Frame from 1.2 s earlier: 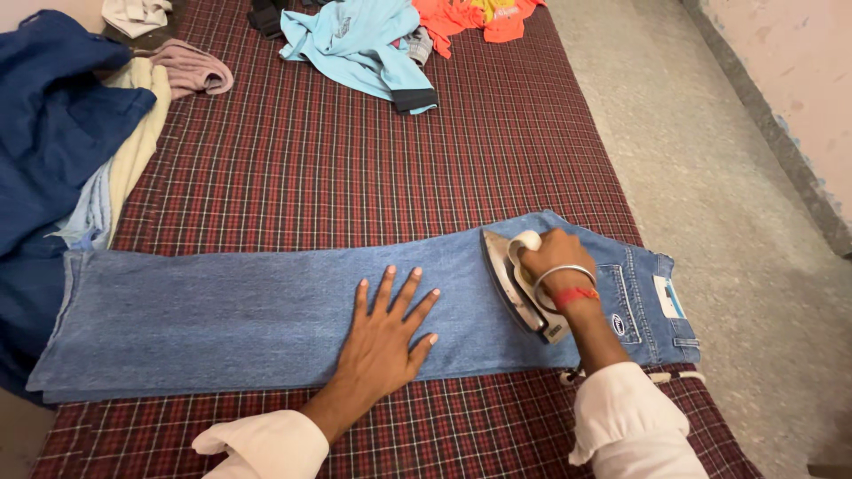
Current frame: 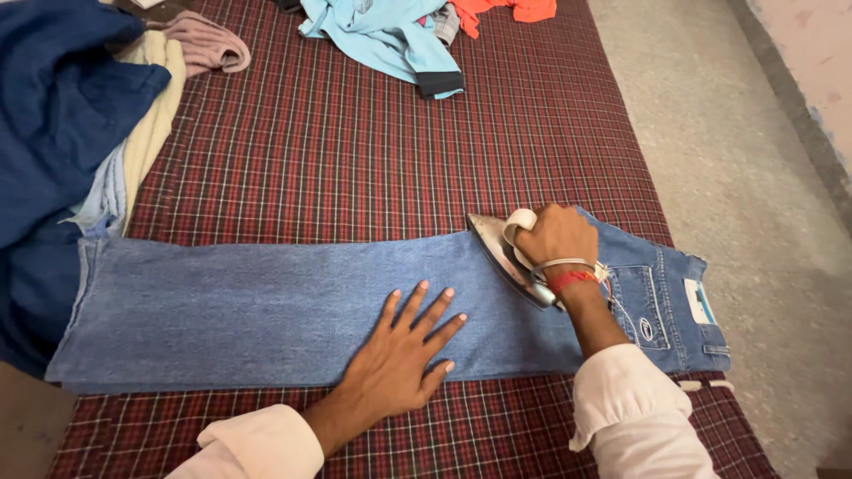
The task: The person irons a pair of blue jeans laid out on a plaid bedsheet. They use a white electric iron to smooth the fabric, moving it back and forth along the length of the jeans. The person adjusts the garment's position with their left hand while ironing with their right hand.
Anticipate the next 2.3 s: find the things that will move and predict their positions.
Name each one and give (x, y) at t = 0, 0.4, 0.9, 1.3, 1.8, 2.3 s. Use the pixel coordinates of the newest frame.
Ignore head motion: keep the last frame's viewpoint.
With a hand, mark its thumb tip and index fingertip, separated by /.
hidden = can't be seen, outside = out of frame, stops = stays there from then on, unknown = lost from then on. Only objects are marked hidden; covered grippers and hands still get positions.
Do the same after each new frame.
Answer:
white electric iron: (515, 258) (529, 283) (611, 345) (627, 295) (627, 304) (628, 269)
right hand: (513, 226)/(544, 231) (521, 257)/(546, 248) (635, 325)/(657, 297) (654, 264)/(679, 249) (648, 278)/(673, 257) (654, 237)/(675, 220)

